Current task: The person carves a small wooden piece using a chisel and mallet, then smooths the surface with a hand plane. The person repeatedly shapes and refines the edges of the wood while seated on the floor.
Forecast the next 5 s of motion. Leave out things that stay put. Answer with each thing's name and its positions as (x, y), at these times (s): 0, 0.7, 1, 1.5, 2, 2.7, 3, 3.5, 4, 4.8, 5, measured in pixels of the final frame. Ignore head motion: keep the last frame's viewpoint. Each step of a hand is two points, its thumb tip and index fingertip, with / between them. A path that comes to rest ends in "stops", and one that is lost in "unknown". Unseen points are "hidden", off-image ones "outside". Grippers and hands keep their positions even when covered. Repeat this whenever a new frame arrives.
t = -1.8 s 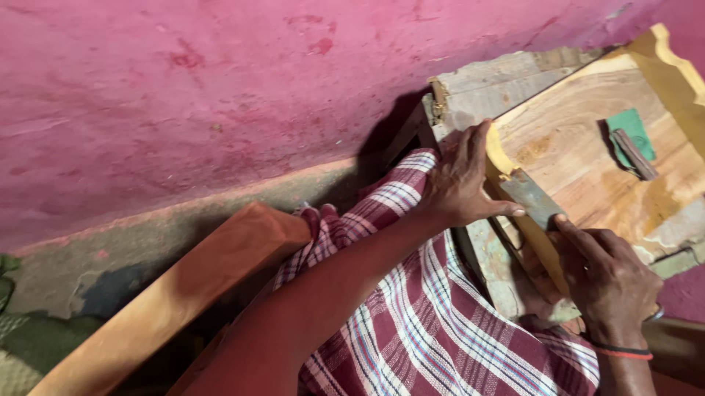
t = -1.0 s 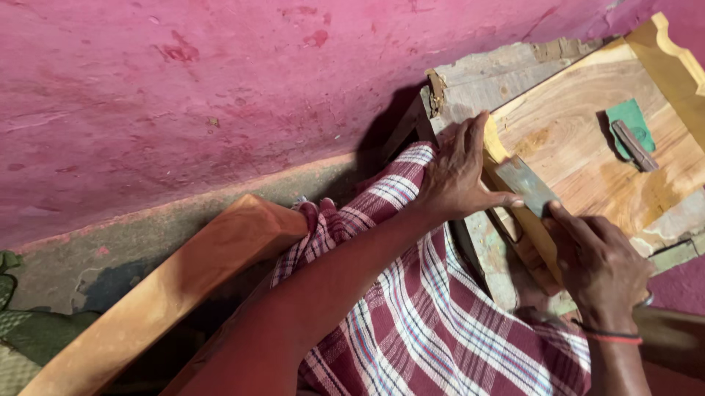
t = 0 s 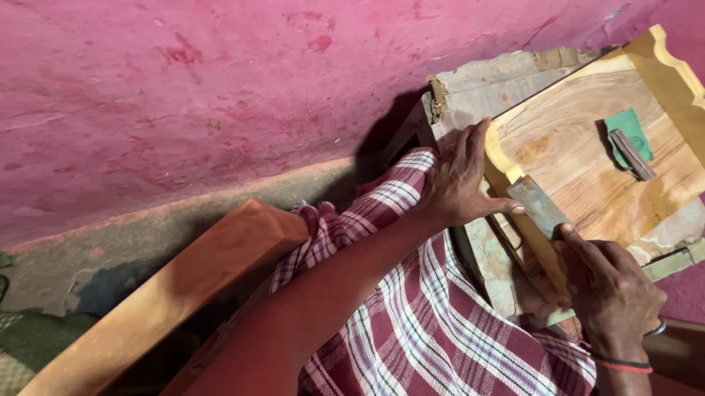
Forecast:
wide chisel with wooden handle: (559, 229) (554, 217) (561, 223) (555, 219) (547, 212) (596, 263) (591, 261) (570, 251) stops
wooden tray with scalloped sides: (603, 156) (610, 158) (609, 156) (606, 156) (606, 156) (611, 149) (613, 145) (613, 130) (609, 127) stops
left hand: (524, 209)/(487, 116) (525, 209)/(488, 117) (527, 209)/(489, 113) (524, 210)/(489, 118) (526, 212)/(487, 117) (522, 182)/(487, 111) (525, 203)/(495, 113) (541, 197)/(504, 108) (541, 195)/(503, 109) (542, 196)/(493, 106) (539, 195)/(492, 105)
right hand: (564, 241)/(568, 231) (559, 236)/(563, 227) (562, 240)/(568, 232) (560, 237)/(563, 227) (554, 231)/(557, 220) (606, 277)/(599, 256) (600, 271)/(591, 257) (573, 262)/(571, 251) (573, 271)/(571, 251) (578, 273)/(571, 251) (581, 272)/(571, 251)

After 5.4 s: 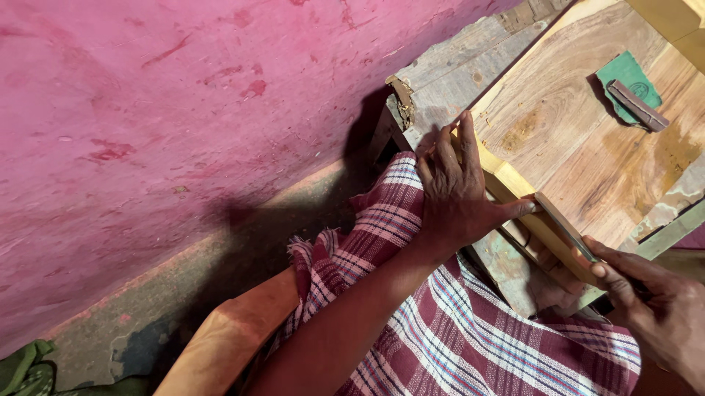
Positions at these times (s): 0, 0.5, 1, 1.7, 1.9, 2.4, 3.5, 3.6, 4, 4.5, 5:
wide chisel with wooden handle: (586, 252) (581, 226) (597, 250) (593, 252) (590, 252) (594, 255) (582, 251) (583, 250) (575, 248) (585, 251) (563, 235)
right hand: (595, 274)/(592, 250) (588, 242)/(581, 217) (604, 270)/(595, 241) (603, 272)/(593, 244) (603, 273)/(590, 243) (603, 273)/(596, 243) (591, 274)/(588, 241) (591, 275)/(588, 240) (582, 265)/(580, 235) (593, 272)/(591, 236) (581, 263)/(578, 233)

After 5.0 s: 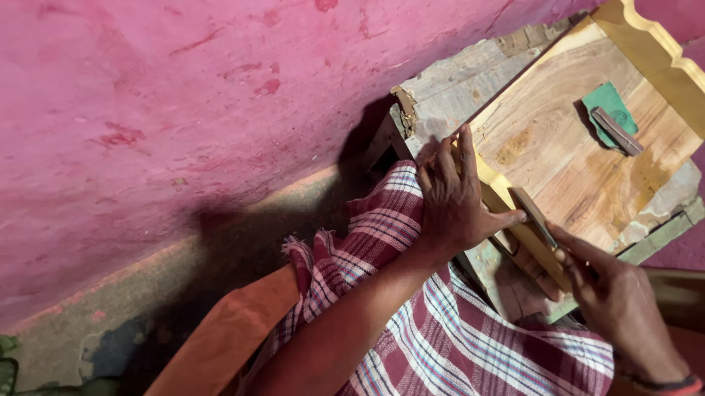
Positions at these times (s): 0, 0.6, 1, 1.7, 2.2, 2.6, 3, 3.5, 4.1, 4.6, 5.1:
wide chisel with wooden handle: (552, 243) (553, 240) (545, 229) (579, 256) (564, 246) (561, 245) (612, 206) (577, 255) (570, 250) (558, 205) (577, 257)
wooden tray with scalloped sides: (582, 141) (585, 139) (585, 138) (593, 144) (587, 137) (584, 137) (587, 137) (591, 137) (593, 135) (602, 141) (598, 141)
left hand: (525, 218)/(464, 127) (522, 215)/(461, 122) (522, 217)/(460, 126) (524, 220)/(456, 130) (510, 214)/(458, 149) (504, 213)/(457, 149) (508, 219)/(471, 147) (510, 222)/(471, 149) (511, 218)/(473, 149) (519, 221)/(476, 151) (502, 206)/(466, 136)
right hand: (567, 269)/(565, 242) (564, 262)/(562, 232) (548, 242)/(548, 216) (580, 271)/(585, 245) (575, 269)/(571, 239) (563, 262)/(563, 234) (616, 222)/(608, 198) (587, 274)/(581, 246) (577, 266)/(573, 241) (567, 216)/(562, 188) (588, 279)/(582, 250)

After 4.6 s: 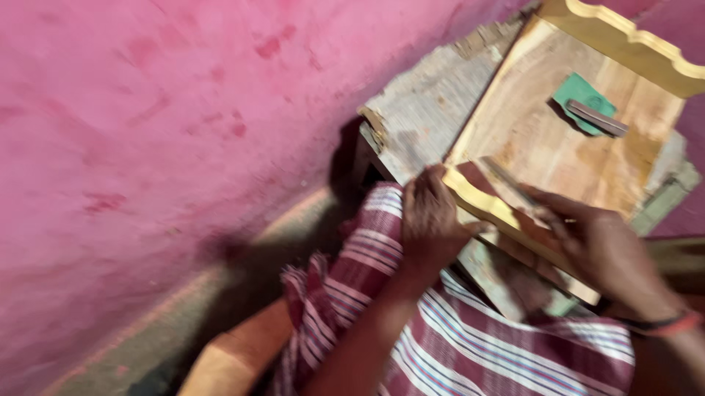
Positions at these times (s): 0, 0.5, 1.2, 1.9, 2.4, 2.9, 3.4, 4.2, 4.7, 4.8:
wide chisel with wooden handle: (533, 205) (565, 252) (572, 258) (570, 258) (570, 257) (537, 229) (576, 257) (568, 256) (579, 202) (593, 223)
wooden tray with scalloped sides: (563, 139) (559, 139) (562, 137) (557, 137) (557, 135) (555, 138) (555, 136) (552, 134) (554, 125) (554, 128)
left hand: (498, 225)/(446, 162) (480, 212)/(434, 149) (472, 205)/(431, 147) (471, 203)/(431, 149) (468, 204)/(430, 150) (480, 204)/(429, 146) (478, 206)/(429, 148) (470, 204)/(431, 152) (482, 199)/(428, 144) (480, 200)/(428, 147)
right hand: (543, 215)/(535, 187) (578, 273)/(569, 244) (582, 276)/(574, 251) (585, 278)/(575, 251) (583, 275)/(573, 248) (550, 243)/(542, 223) (589, 272)/(571, 249) (580, 274)/(576, 252) (586, 216)/(575, 199) (602, 234)/(587, 214)

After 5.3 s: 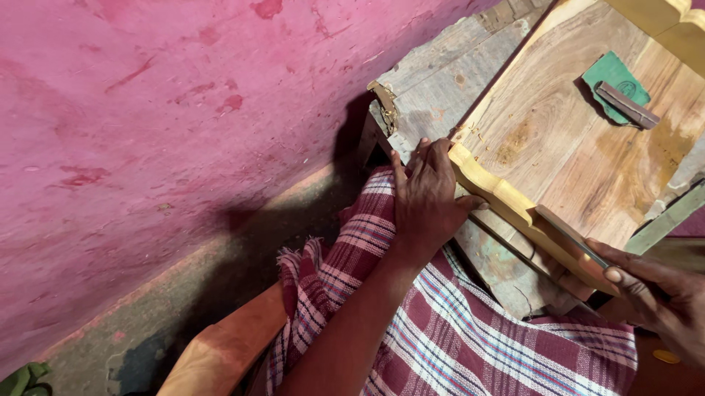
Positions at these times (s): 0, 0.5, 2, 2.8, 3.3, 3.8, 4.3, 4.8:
wide chisel with wooden handle: (597, 260) (589, 264) (560, 241) (564, 251) (544, 229) (622, 209) (623, 178) (617, 183)
wooden tray with scalloped sides: (588, 126) (587, 131) (596, 137) (595, 137) (591, 138) (595, 132) (620, 118) (635, 120)
left hand: (491, 202)/(442, 138) (486, 201)/(447, 141) (486, 207)/(442, 142) (482, 203)/(443, 144) (485, 206)/(439, 141) (489, 210)/(471, 134) (517, 211)/(537, 189) (538, 214)/(544, 189)
right hand: (611, 277)/(590, 250) (596, 275)/(591, 250) (581, 267)/(570, 228) (569, 263)/(561, 227) (558, 251)/(552, 220) (623, 206)/(610, 188) (646, 174)/(639, 193) (636, 180)/(627, 181)

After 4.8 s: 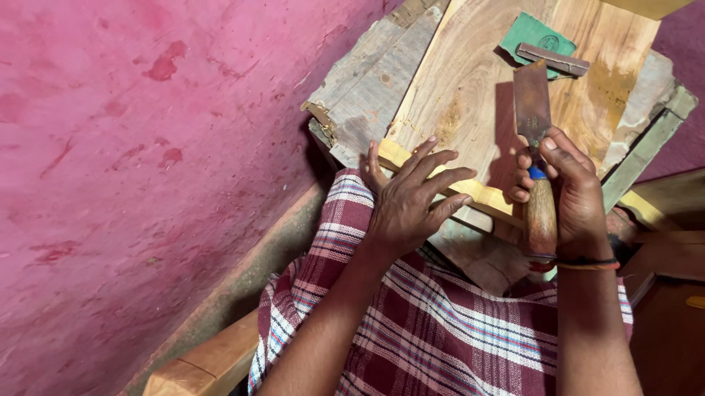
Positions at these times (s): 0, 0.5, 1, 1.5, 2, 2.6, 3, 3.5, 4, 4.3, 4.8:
wide chisel with wooden handle: (535, 150) (544, 150) (597, 107) (559, 221) (531, 226) (527, 221) (521, 215) (479, 194) (528, 221) (525, 219) (520, 219)
wooden tray with scalloped sides: (520, 90) (520, 90) (494, 110) (486, 119) stops
left hand: (467, 199)/(469, 174) (421, 181)/(443, 153) (433, 195)/(390, 128) (452, 218)/(368, 133) (458, 222)/(376, 133) (458, 224)/(388, 145) (457, 222)/(392, 147) (458, 215)/(389, 143) (457, 217)/(391, 140) stops
right hand: (551, 143)/(544, 146) (568, 139)/(552, 138) (595, 123)/(621, 65) (562, 251)/(566, 200) (546, 256)/(533, 211) (557, 253)/(531, 207) (543, 243)/(521, 200) (499, 217)/(481, 176) (547, 252)/(534, 210) (545, 249)/(526, 203) (536, 247)/(521, 204)

